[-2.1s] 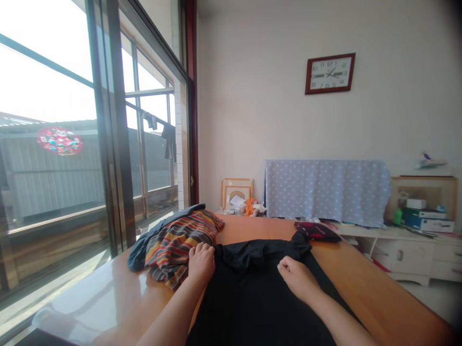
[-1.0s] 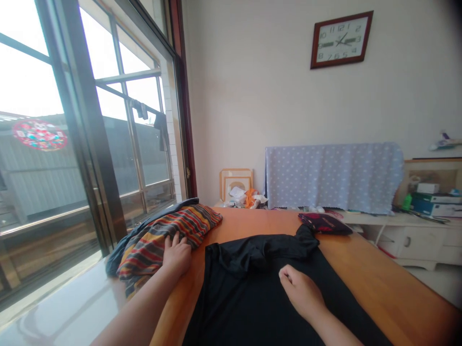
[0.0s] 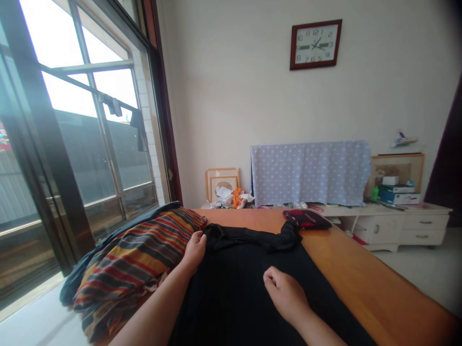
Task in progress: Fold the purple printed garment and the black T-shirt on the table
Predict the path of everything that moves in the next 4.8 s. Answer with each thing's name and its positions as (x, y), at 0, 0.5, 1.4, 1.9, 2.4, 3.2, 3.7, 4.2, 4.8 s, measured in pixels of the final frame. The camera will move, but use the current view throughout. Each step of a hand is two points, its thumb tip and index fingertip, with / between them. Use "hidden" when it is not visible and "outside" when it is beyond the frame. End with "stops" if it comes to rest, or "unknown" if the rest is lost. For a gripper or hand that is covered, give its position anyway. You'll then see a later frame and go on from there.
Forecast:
black T-shirt: (245, 293) (246, 289) (243, 310) (239, 335) outside outside outside (244, 343) (253, 324)
left hand: (208, 235)/(205, 232) (211, 248)/(209, 242) (186, 252)/(187, 252) (182, 321)/(188, 321) outside outside outside/(147, 344) outside/(146, 342) outside
right hand: (269, 279)/(268, 286) (270, 279)/(268, 286) (269, 282)/(268, 288) (267, 292)/(266, 290) (257, 319)/(257, 303) outside outside outside outside

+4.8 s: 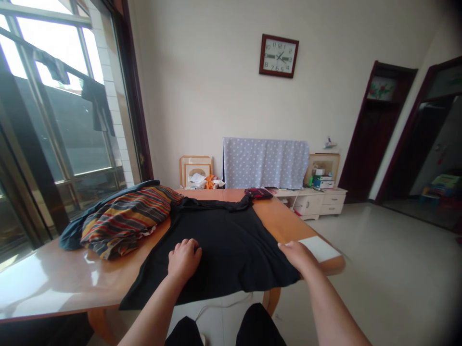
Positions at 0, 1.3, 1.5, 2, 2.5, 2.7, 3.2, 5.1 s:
black T-shirt: (217, 242) (220, 245) (220, 246) (220, 261) (224, 271) (224, 263) (219, 260) (220, 244)
left hand: (200, 249)/(197, 247) (162, 250)/(160, 242) (163, 250)/(162, 244) (157, 277)/(143, 290) (167, 263)/(162, 266) (182, 248)/(178, 250) (192, 227)/(194, 221) (235, 210)/(237, 209)
right hand: (282, 246)/(286, 255) (274, 239)/(278, 227) (274, 242)/(274, 234) (300, 268)/(300, 265) (288, 258)/(286, 255) (278, 249)/(276, 247) (251, 237)/(247, 231) (261, 207)/(260, 208)

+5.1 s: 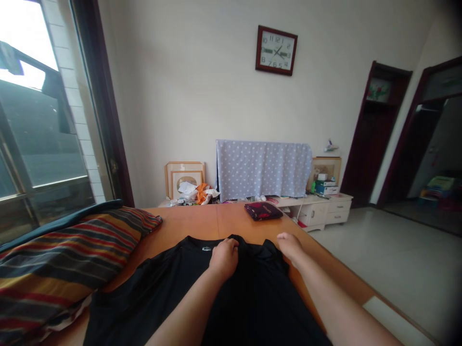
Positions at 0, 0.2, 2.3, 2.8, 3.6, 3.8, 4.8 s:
left hand: (236, 249)/(240, 246) (245, 257)/(249, 249) unknown

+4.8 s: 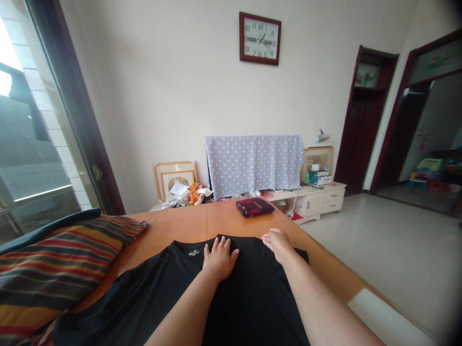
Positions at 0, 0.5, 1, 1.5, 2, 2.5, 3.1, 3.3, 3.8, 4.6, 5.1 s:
black T-shirt: (202, 325) (201, 331) (202, 332) (187, 329) (179, 340) (170, 343) outside outside outside outside outside
left hand: (239, 250)/(231, 241) (235, 255)/(230, 246) (144, 267)/(146, 266) (62, 300)/(76, 292) (79, 304)/(84, 299) (58, 332)/(65, 329) outside outside outside/(66, 331) (74, 319)/(77, 304) (25, 340)/(42, 316)
right hand: (266, 234)/(268, 229) (261, 232)/(262, 230) (256, 240)/(256, 236) (226, 237)/(229, 230) (156, 255)/(158, 253) (114, 301)/(116, 298) (123, 268)/(130, 288) (113, 283)/(129, 294) outside/(116, 326) (90, 283)/(101, 271) (149, 257)/(158, 248)

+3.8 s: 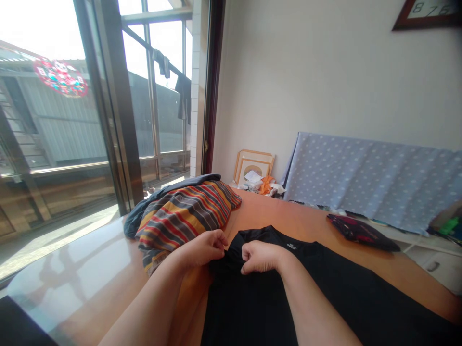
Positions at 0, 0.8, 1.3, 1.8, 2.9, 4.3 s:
left hand: (224, 257)/(228, 248) (228, 243)/(222, 233) (204, 238)/(208, 229) (208, 230)/(211, 228) (200, 229)/(202, 219) (193, 227)/(195, 223)
right hand: (246, 275)/(249, 264) (243, 226)/(241, 220) (263, 226)/(266, 222) (267, 226)/(269, 223) (248, 229)/(247, 225) (246, 236)/(243, 233)

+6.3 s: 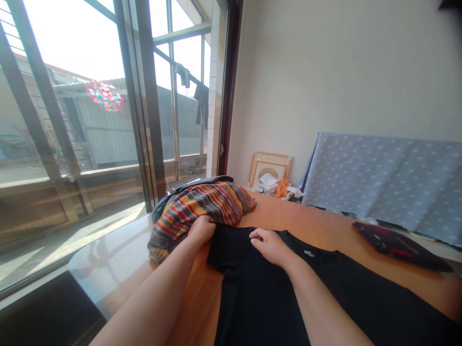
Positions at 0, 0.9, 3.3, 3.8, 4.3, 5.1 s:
black T-shirt: (296, 315) (291, 314) (307, 313) (310, 323) outside outside
left hand: (215, 229)/(215, 229) (250, 239)/(247, 237) (287, 227)/(284, 222) (303, 254)/(299, 243) (262, 273)/(263, 267) outside/(266, 337)
right hand: (254, 242)/(249, 240) (279, 228)/(280, 224) unknown

